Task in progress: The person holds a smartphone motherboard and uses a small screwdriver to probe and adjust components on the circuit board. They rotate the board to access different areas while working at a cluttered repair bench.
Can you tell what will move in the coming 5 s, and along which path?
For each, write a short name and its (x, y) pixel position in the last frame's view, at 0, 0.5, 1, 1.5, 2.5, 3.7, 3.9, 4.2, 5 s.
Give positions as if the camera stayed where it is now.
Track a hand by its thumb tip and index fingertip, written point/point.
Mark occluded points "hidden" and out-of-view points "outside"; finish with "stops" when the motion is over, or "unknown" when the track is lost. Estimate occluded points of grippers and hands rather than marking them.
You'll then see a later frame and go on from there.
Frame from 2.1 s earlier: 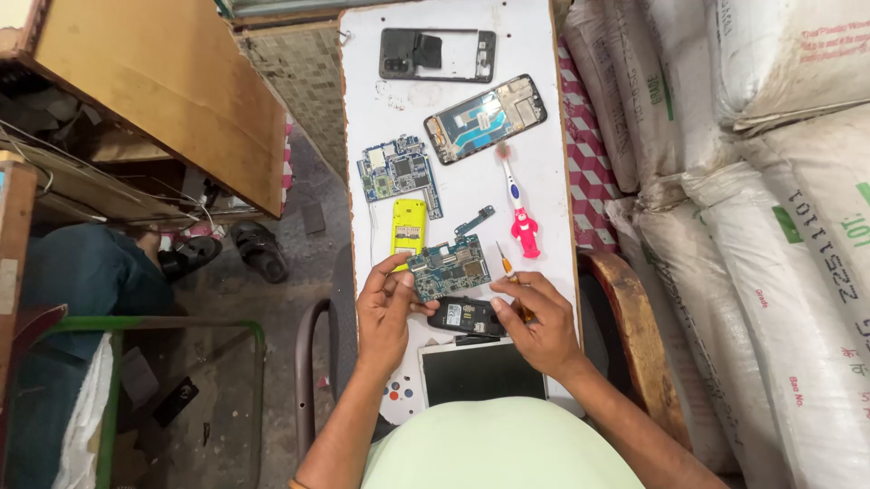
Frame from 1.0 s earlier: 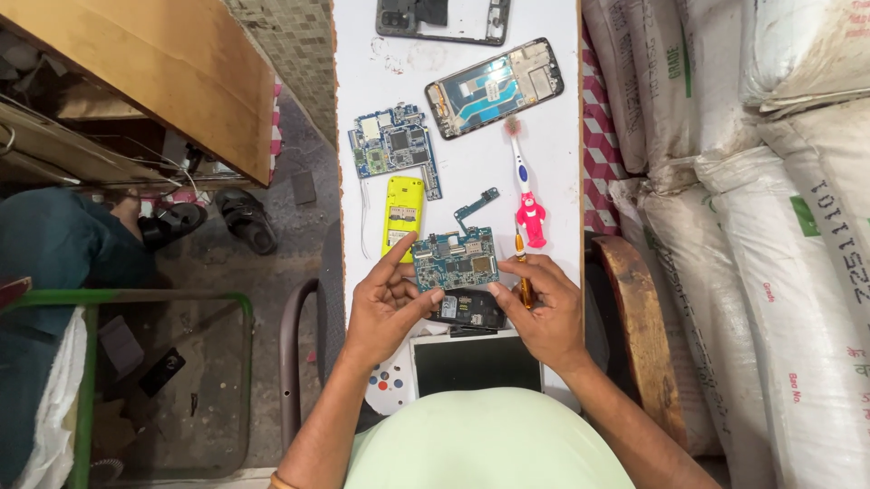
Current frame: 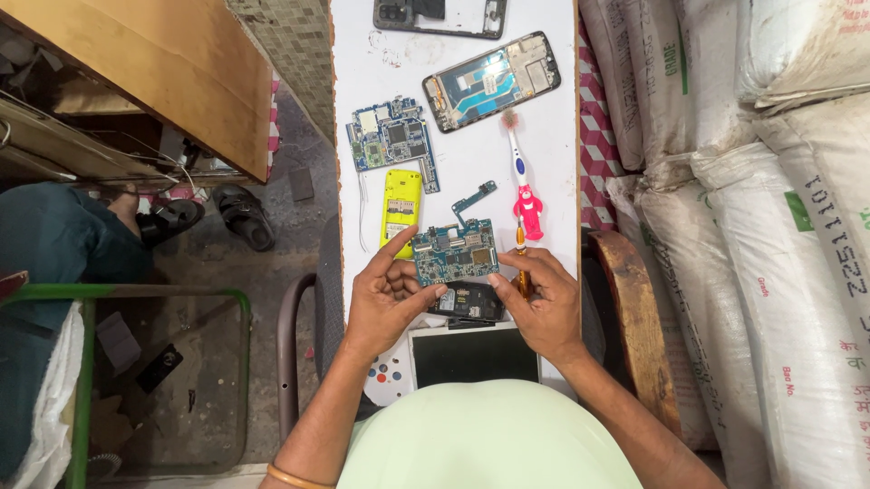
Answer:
left hand: (441, 293)/(416, 229) (444, 292)/(416, 228) (442, 292)/(415, 230) (444, 297)/(419, 237) (413, 265)/(418, 252) (412, 269)/(408, 251) (427, 278)/(416, 256) (435, 288)/(419, 256) (430, 280)/(418, 259)
right hand: (496, 281)/(499, 257) (495, 281)/(500, 258) (492, 283)/(498, 258) (495, 282)/(499, 258) (491, 286)/(494, 264) (489, 286)/(493, 266) (494, 280)/(498, 261) (491, 284)/(492, 268) (488, 288)/(493, 282)

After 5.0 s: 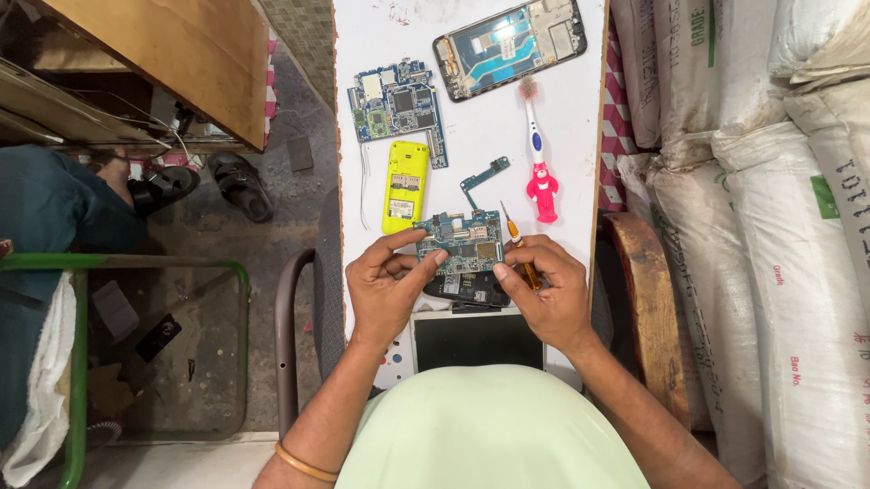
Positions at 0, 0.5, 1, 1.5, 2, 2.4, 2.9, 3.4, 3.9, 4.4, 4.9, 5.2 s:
teal smartphone motherboard: (459, 242) (456, 244) (450, 254) (443, 255) (445, 263) (448, 268) (464, 247) (461, 253) stops
small orange screwdriver: (521, 247) (519, 247) (514, 249) (509, 254) (507, 251) (504, 253) (524, 241) (521, 243) stops
left hand: (437, 260)/(425, 238) (435, 259)/(412, 252) (445, 250)/(422, 232) (439, 249)/(420, 235) (441, 263)/(421, 244) (445, 266)/(423, 247) (431, 260)/(423, 217) (418, 250)/(424, 232) (419, 248)/(424, 232) (419, 249)/(424, 231) (423, 250)/(425, 232) (440, 254)/(425, 232)

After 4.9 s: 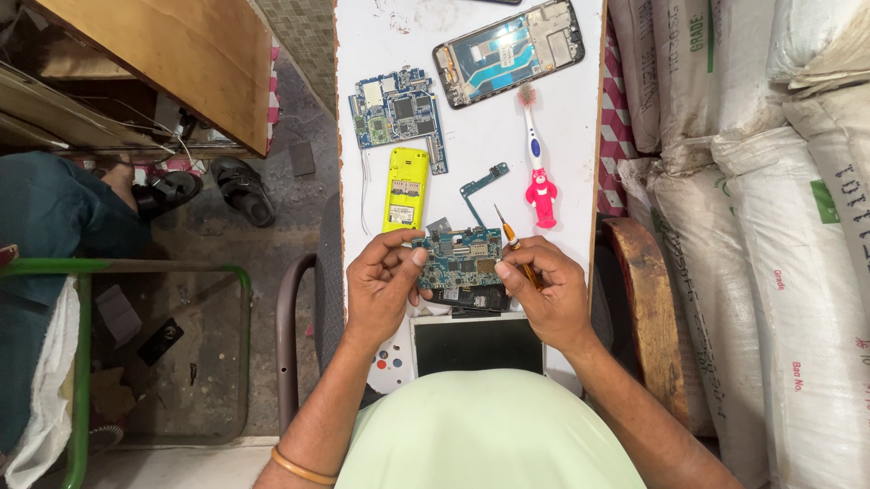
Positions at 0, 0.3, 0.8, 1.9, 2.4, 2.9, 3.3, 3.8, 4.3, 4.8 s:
teal smartphone motherboard: (459, 258) (454, 260) (450, 261) (451, 234) (462, 243) stops
small orange screwdriver: (517, 249) (513, 250) (510, 251) (528, 268) (501, 297) (497, 286) (514, 273) (500, 284) (497, 287) (503, 281)
left hand: (422, 256)/(423, 238) (438, 259)/(423, 238) (434, 259)/(424, 237) (452, 274)/(410, 213) (459, 285)/(422, 221) (458, 287)/(427, 226) stops
right hand: (500, 270)/(499, 268) (495, 274)/(495, 274) (492, 274)/(491, 271) (503, 282)/(504, 256) (496, 309)/(486, 282) (493, 297)/(483, 268) (508, 281)/(500, 254) (494, 295)/(484, 269) stops

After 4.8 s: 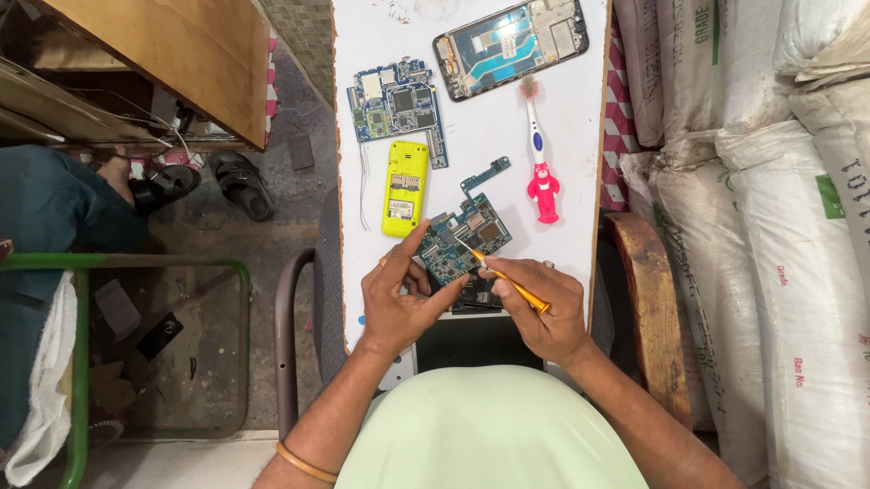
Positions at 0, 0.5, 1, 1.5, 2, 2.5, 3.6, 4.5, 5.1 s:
small orange screwdriver: (504, 276) (497, 281) (491, 284) (496, 279) (544, 270) (545, 271) (544, 271) (518, 287) (522, 285)
left hand: (461, 283)/(425, 222) (460, 283)/(426, 221) (462, 282)/(425, 221) (459, 283)/(423, 221) (453, 276)/(410, 216) (447, 279)/(407, 219) (447, 279)/(416, 225) (456, 285)/(436, 239) (458, 287)/(436, 236)
right hand: (499, 287)/(489, 261) (489, 291)/(483, 265) (487, 293)/(478, 267) (490, 288)/(482, 261) (539, 271)/(533, 247) (537, 271)/(528, 247) (544, 270)/(532, 256) (516, 291)/(504, 269) (520, 286)/(509, 265)

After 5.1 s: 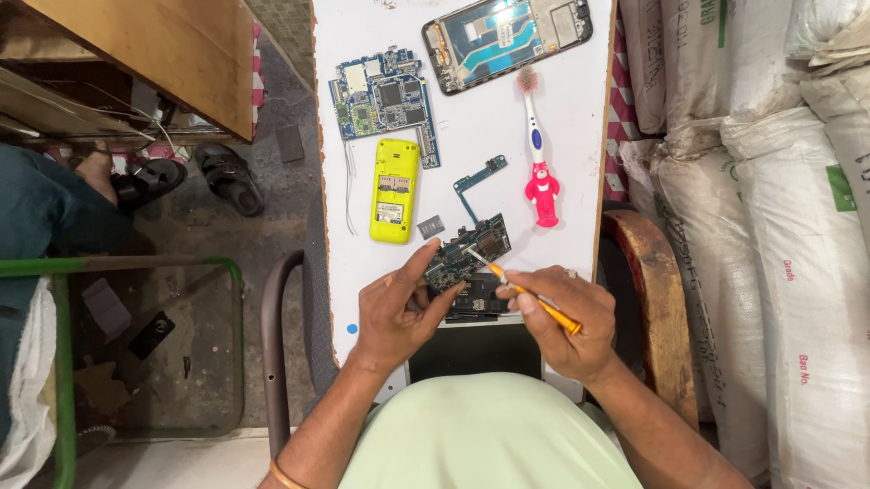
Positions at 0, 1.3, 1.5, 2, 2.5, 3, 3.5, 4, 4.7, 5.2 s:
teal smartphone motherboard: (466, 253) (458, 244) (454, 246) (458, 242) (457, 247) (455, 239) (457, 238) (458, 237) (451, 242) (450, 241)
small orange screwdriver: (525, 292) (529, 332) (531, 312) (536, 268) (541, 228) (523, 260) (527, 255) (527, 255) (518, 262) (518, 261)
left hand: (457, 291)/(433, 240) (457, 291)/(412, 223) (457, 290)/(409, 225) (458, 287)/(409, 223) (454, 290)/(410, 221) (444, 284)/(401, 221) (442, 285)/(407, 233) (444, 285)/(406, 231) (420, 273)/(400, 238) (419, 277)/(399, 240)
right hand: (523, 293)/(511, 271) (528, 331)/(511, 316) (503, 416)/(483, 393) (440, 430)/(413, 417) (523, 236)/(514, 212) (506, 260)/(503, 281) (510, 255)/(505, 275) (509, 254)/(504, 274) (495, 265)/(497, 281) (496, 263)/(495, 278)

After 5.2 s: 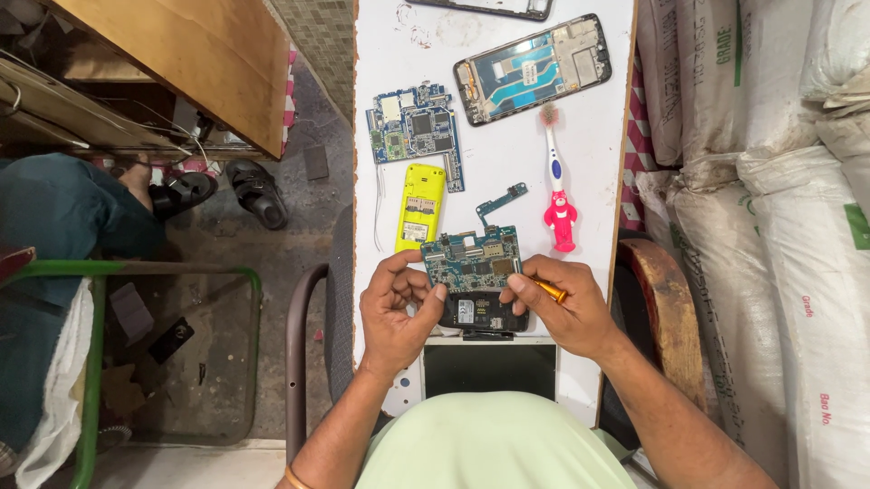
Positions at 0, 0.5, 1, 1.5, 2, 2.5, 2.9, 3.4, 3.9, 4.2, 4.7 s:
teal smartphone motherboard: (472, 259) (468, 262) (461, 269) (470, 263) (455, 279) (446, 278) (454, 271) (450, 280) (459, 272) (459, 276) (452, 280)
small orange screwdriver: (536, 281) (531, 284) (520, 295) (542, 281) (521, 297) (513, 296) (522, 288) (518, 291) (527, 285) (533, 286) (524, 290)
left hand: (440, 292)/(423, 257) (439, 287)/(422, 251) (456, 293)/(419, 249) (460, 304)/(425, 262) (452, 293)/(420, 264) (442, 288)/(423, 261) (439, 291)/(425, 257) (441, 294)/(423, 282) (457, 305)/(430, 254) (473, 311)/(431, 244) (466, 311)/(426, 248)
right hand: (515, 282)/(513, 297) (508, 287)/(511, 302) (495, 297)/(507, 307) (526, 276)/(515, 294) (498, 302)/(505, 300) (494, 298)/(489, 300) (502, 286)/(494, 294) (496, 293)/(497, 287) (508, 280)/(497, 294) (514, 278)/(501, 296) (503, 288)/(494, 303)

